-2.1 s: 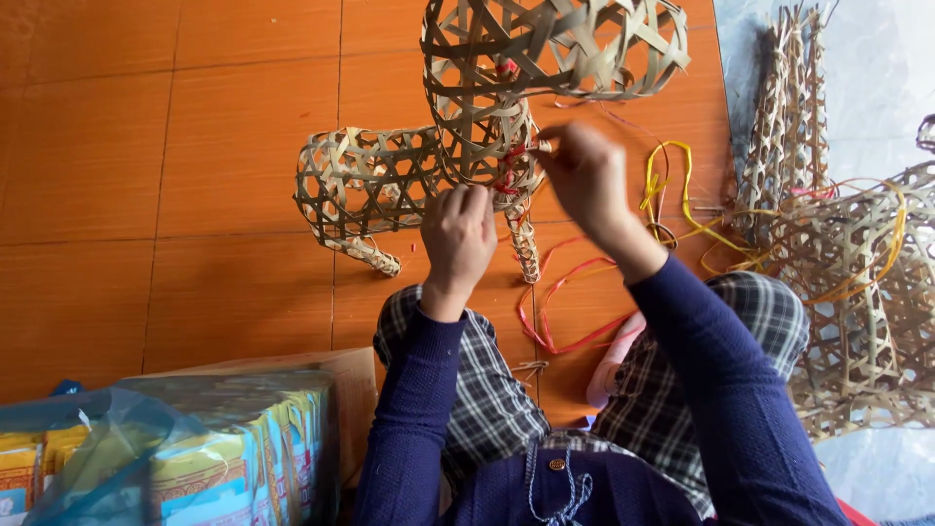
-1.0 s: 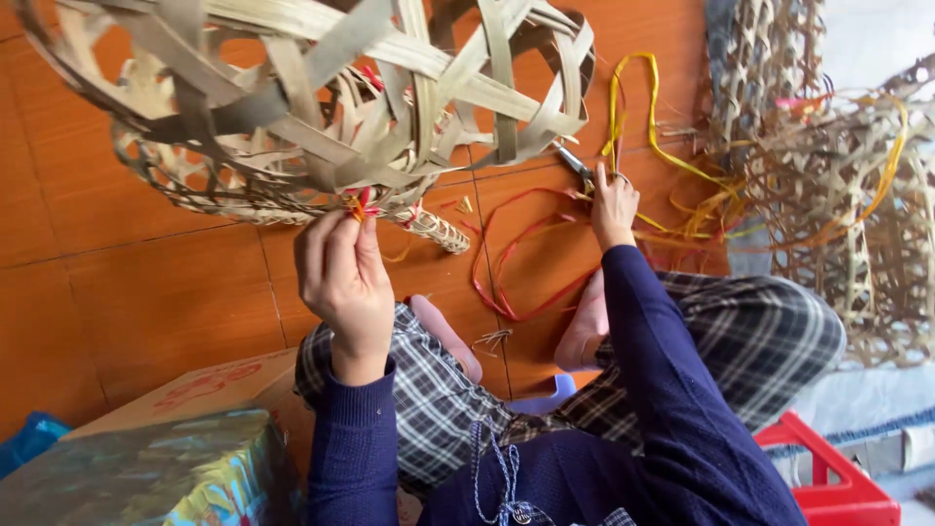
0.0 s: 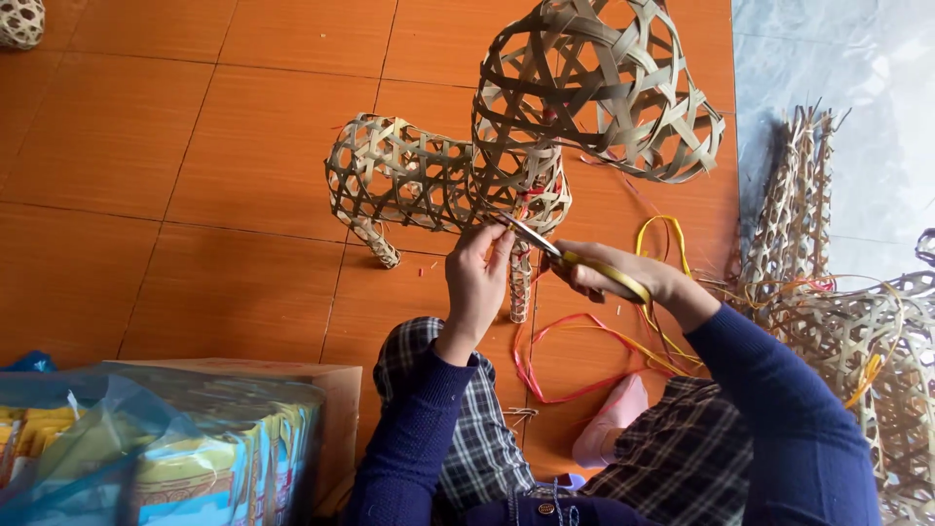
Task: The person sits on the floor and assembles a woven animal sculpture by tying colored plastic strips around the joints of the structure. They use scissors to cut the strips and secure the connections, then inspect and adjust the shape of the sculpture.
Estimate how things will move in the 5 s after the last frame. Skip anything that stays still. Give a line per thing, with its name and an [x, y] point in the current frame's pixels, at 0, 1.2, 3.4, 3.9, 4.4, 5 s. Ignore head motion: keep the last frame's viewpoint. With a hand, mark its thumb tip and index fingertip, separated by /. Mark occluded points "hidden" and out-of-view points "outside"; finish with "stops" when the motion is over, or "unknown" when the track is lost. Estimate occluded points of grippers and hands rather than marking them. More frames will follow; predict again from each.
woven bamboo horse sculpture: [497, 153] [512, 170] [609, 229] [545, 135] stops
scissors with yellow-brown handles: [567, 259] [633, 296] stops
yellow-orange plastic strip: hidden hidden hidden hidden [585, 326] [809, 173]
left hand: [508, 235]/[512, 236] [533, 249]/[509, 230] [509, 231]/[517, 224] [528, 229]/[522, 227] [535, 256]/[523, 245] [531, 241]/[523, 233]
right hand: [569, 268]/[553, 279] [590, 278]/[592, 239] unknown

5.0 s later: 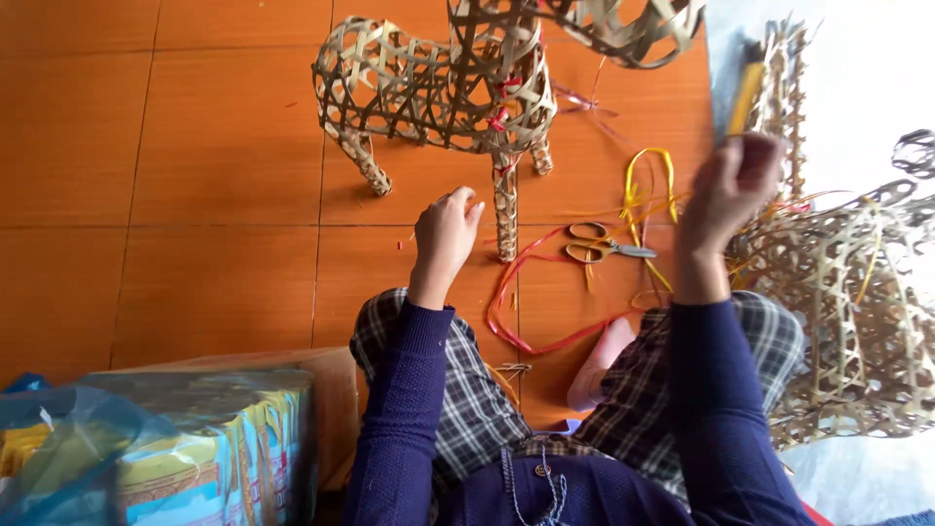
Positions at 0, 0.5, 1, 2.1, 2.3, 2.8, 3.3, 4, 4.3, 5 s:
woven bamboo horse sculpture: [467, 88] [467, 88] [467, 88] [467, 88] [467, 88] [467, 88] [463, 100] [492, 115] [498, 110] [503, 114]
yellow-orange plastic strip: [745, 99] [628, 141] [537, 174] [533, 169] [529, 167] [526, 171] [524, 165] [553, 174] [559, 173] [566, 172]
left hand: [480, 206]/[473, 198] [484, 203]/[476, 200] [483, 211]/[475, 205] [508, 222]/[508, 181] [517, 227]/[514, 176] [515, 226]/[511, 174] [501, 216]/[491, 194] [532, 194]/[531, 196] [508, 188]/[507, 178] [533, 202]/[523, 187]

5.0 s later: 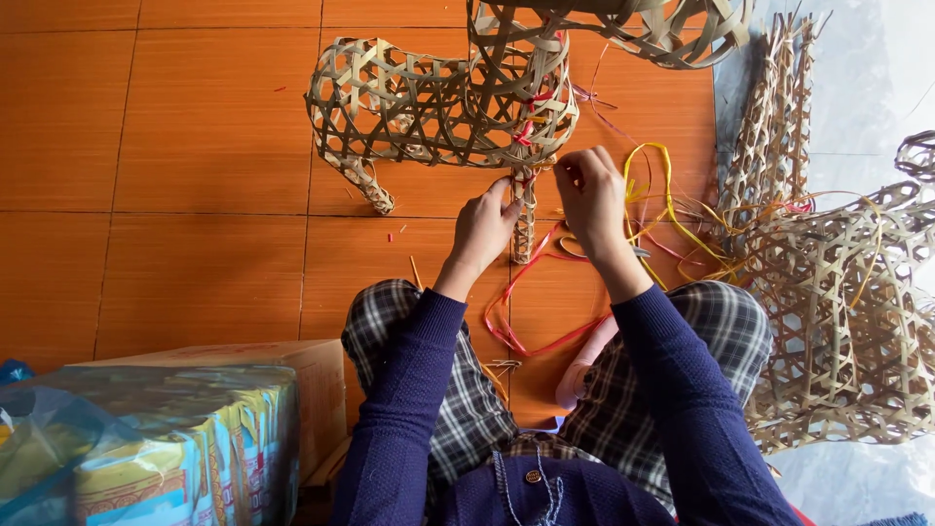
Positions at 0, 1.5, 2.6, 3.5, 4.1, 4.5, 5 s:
woven bamboo horse sculpture: [482, 105] [490, 99] [490, 113] [551, 118] [524, 140] [556, 95] [555, 101]
yellow-orange plastic strip: [552, 167] [532, 174] [543, 192] [552, 230] [561, 243] [578, 220] [576, 182]
left hand: [518, 196]/[509, 181] [492, 174]/[496, 168] [541, 185]/[542, 193] [541, 191]/[554, 187] [538, 191]/[550, 188] [555, 135]/[575, 140] [560, 134]/[576, 143]
right hand: [556, 168]/[560, 165] [532, 180]/[548, 170] [538, 187]/[527, 198] [556, 185]/[548, 174] [551, 199]/[560, 195] [582, 144]/[581, 112] [582, 154]/[578, 144]

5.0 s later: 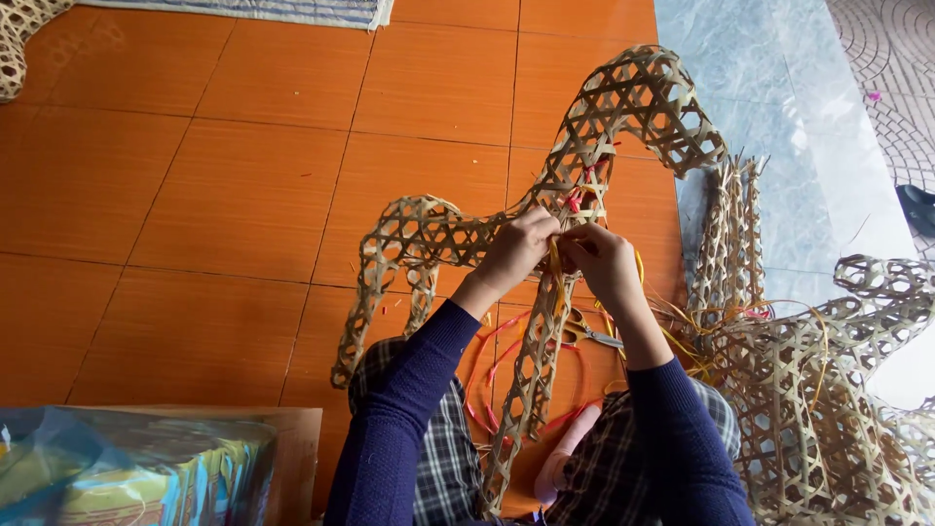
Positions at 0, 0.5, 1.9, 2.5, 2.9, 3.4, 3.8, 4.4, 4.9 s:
woven bamboo horse sculpture: [541, 205] [551, 229] [526, 234] [522, 228] [522, 225] [518, 230] [516, 230] [509, 242] [500, 170]
yellow-orange plastic strip: [557, 270] [552, 289] [545, 297] [539, 265] [529, 258] [524, 265] [531, 258] [522, 275] [517, 279]
left hand: [545, 231]/[557, 238] [545, 254]/[532, 263] [543, 271]/[546, 265] [532, 261]/[536, 266] [524, 246]/[527, 242] [512, 256]/[523, 241] [515, 266]/[527, 267] [545, 334]/[519, 324] [517, 275]/[500, 243]
right hand: [562, 247]/[559, 239] [578, 257]/[585, 261] [548, 274]/[552, 270] [540, 261]/[533, 235] [530, 263]/[530, 266] [526, 264]/[522, 263] [539, 253]/[530, 244] [524, 256]/[514, 254] [519, 302]/[509, 294]

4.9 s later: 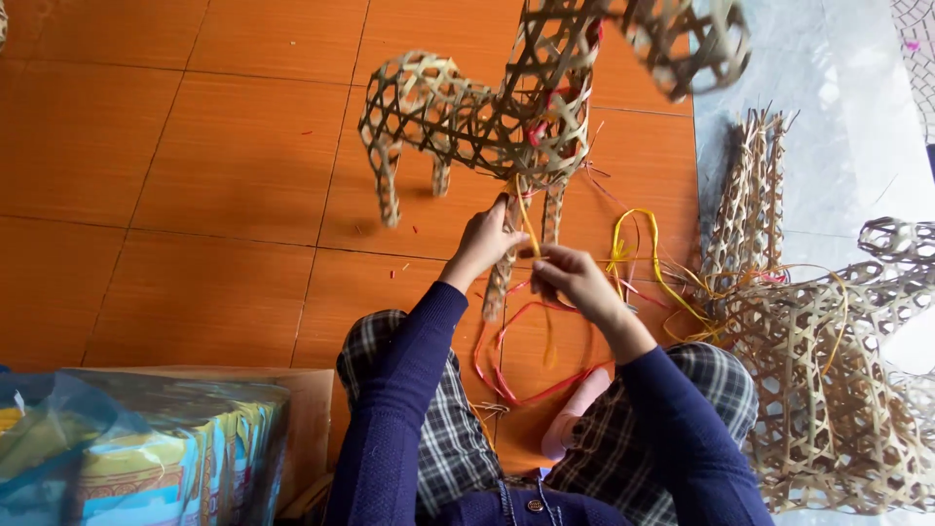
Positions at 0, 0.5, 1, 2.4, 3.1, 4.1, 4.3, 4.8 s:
scissors with yellow-brown handles: [586, 293] [586, 293] [584, 294] [580, 331] [530, 278] [516, 347] [571, 350] [611, 326]
yellow-orange plastic strip: [532, 241] [500, 265] [478, 300] [470, 312] [477, 328] [485, 337] [498, 348] [483, 356]
left hand: [530, 238]/[513, 203] [505, 213]/[498, 215] [506, 198]/[506, 209] [492, 189]/[490, 200] [492, 193]/[495, 198] [514, 253]/[513, 263] [532, 328]/[530, 331] [519, 330]/[513, 326]
right hand: [534, 266]/[523, 257] [487, 305]/[484, 306] [557, 291]/[560, 278] [561, 329]/[590, 334] [532, 280]/[513, 281] [508, 330]/[512, 341] [539, 342]/[555, 344] [559, 206]/[590, 150]

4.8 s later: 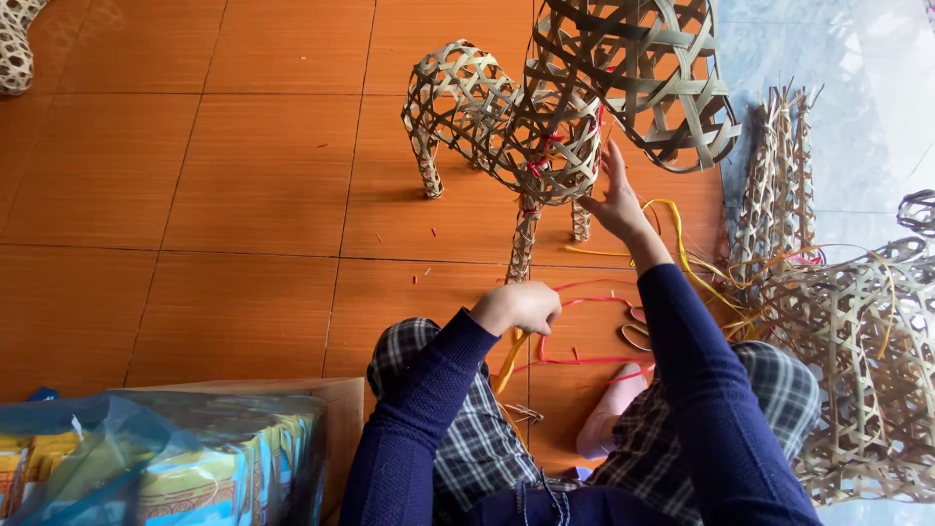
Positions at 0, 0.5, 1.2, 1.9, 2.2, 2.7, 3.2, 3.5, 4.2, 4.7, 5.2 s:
woven bamboo horse sculpture: [544, 124] [585, 148] [578, 185] [582, 184] [577, 176] [573, 163] [597, 125] [591, 121] [615, 105] [602, 99] [604, 101]
left hand: [546, 331]/[540, 328] [525, 240]/[506, 226] [511, 216]/[518, 211] [515, 224]/[520, 207] [510, 222]/[510, 209] [520, 228]/[509, 202] [520, 218]/[520, 197] [521, 214]/[520, 198] [584, 205]/[583, 149] [581, 199]/[580, 160] [592, 198]/[588, 161]
right hand: [579, 203]/[609, 142] [603, 234]/[589, 219] [589, 238]/[594, 215] [595, 221]/[598, 222] [579, 226]/[576, 218] [599, 216]/[594, 202] [632, 29]/outside [635, 2]/outside [583, 210]/[613, 170] [578, 209]/[609, 193] [584, 203]/[610, 201]

